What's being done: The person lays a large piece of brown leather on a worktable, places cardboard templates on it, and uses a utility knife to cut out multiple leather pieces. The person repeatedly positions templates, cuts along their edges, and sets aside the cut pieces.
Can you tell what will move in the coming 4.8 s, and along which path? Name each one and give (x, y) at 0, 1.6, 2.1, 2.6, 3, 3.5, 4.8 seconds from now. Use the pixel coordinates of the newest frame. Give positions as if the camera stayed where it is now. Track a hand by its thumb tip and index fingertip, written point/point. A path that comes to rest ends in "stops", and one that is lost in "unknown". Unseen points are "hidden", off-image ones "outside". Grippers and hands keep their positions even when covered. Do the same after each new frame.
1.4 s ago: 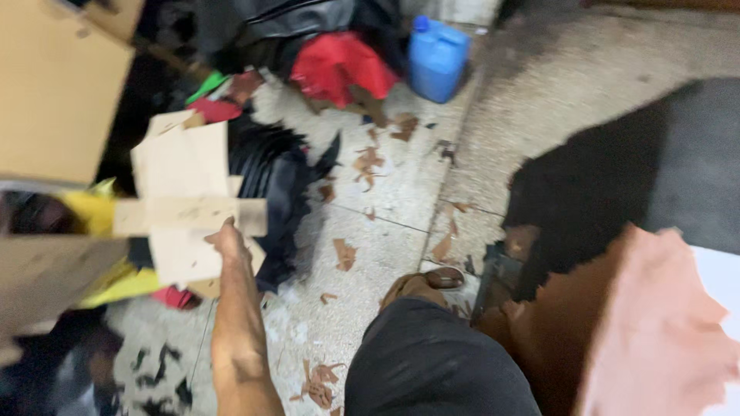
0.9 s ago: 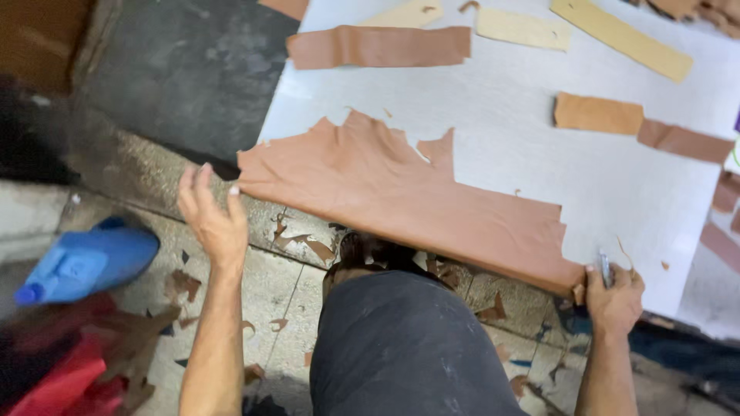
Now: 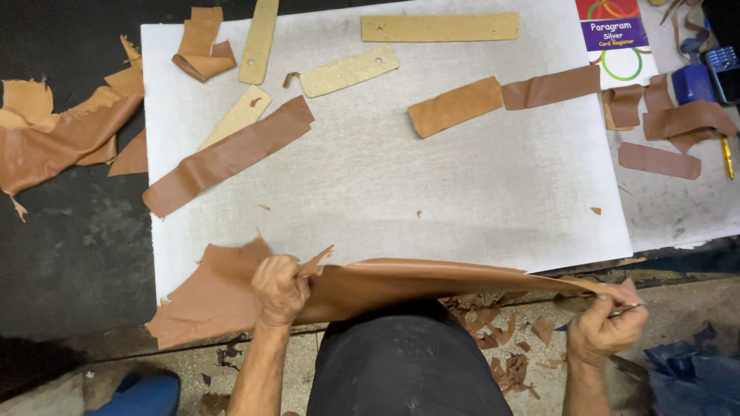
large brown leather piece: (358, 287) (377, 239) stops
metal utility knife: (622, 309) (410, 77) (463, 76) (440, 217) (464, 198) (467, 206) (358, 197)
long yellow cardboard template: (439, 28) (443, 61) (431, 75) (390, 194) (391, 190) (397, 196) (399, 196)
left hand: (316, 257)/(302, 261) (354, 229)/(329, 203) (286, 227)/(280, 208) (337, 231)/(334, 218) (334, 229)/(331, 214) (332, 235)/(326, 219) (402, 245)/(373, 215)
right hand: (610, 289)/(609, 293) (427, 75)/(421, 71) (468, 91)/(470, 89) (449, 219)/(442, 203) (470, 197)/(468, 185) (473, 197)/(472, 187) (379, 199)/(362, 191)

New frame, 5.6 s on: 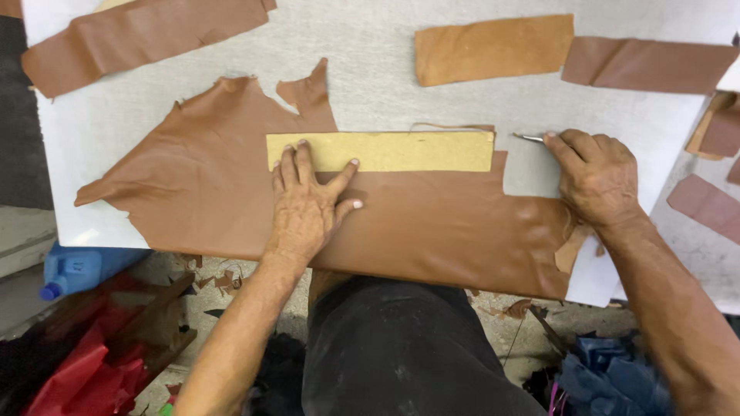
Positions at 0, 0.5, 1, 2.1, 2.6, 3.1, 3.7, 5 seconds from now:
metal utility knife: (534, 139) (490, 156) (502, 168) (352, 198) (293, 182) (309, 177) (498, 175) (442, 233)
long yellow cardboard template: (380, 151) (380, 151) (380, 151) (380, 151) (380, 151) (380, 151) (380, 151) (379, 189)
left hand: (359, 206)/(352, 165) (458, 197)/(480, 157) (439, 202)/(481, 159) (356, 144)/(347, 123) (341, 140)/(374, 139) (345, 136)/(395, 144) (297, 135)/(354, 142) (346, 243)/(337, 197)
right hand: (555, 157)/(538, 133) (496, 174)/(502, 153) (499, 186)/(505, 167) (353, 210)/(356, 192) (292, 179)/(294, 167) (325, 197)/(313, 176) (514, 191)/(491, 163) (451, 235)/(462, 207)

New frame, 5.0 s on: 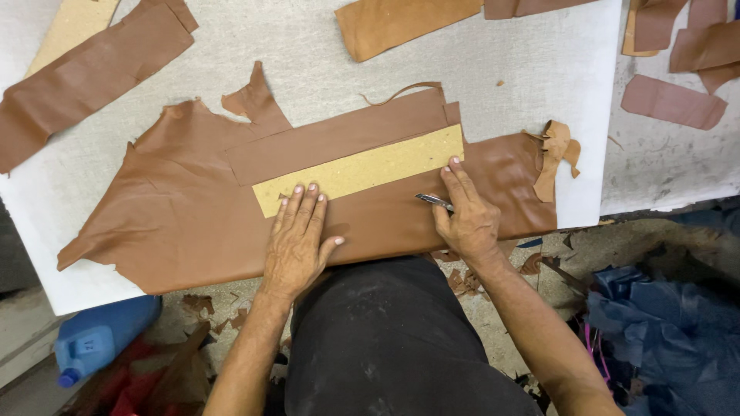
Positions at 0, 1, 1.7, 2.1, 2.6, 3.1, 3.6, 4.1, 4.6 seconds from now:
metal utility knife: (435, 201) (471, 117) (443, 54) (327, 162) (491, 138) (450, 154) (462, 190) (311, 227) (280, 223)
long yellow cardboard template: (360, 171) (341, 173) stops
left hand: (342, 236)/(321, 192) (348, 225)/(330, 182) (353, 222)/(330, 182) (396, 232)/(374, 188) (401, 220)/(387, 179) (419, 188)/(434, 146) (413, 177)/(431, 152) (321, 164)/(331, 159) (327, 158)/(345, 158)
right hand: (443, 201)/(447, 169) (461, 125)/(471, 106) (454, 76)/(451, 49) (360, 174)/(336, 153) (512, 154)/(501, 132) (452, 170)/(452, 145) (465, 203)/(467, 180) (313, 240)/(313, 217) (279, 230)/(278, 213)

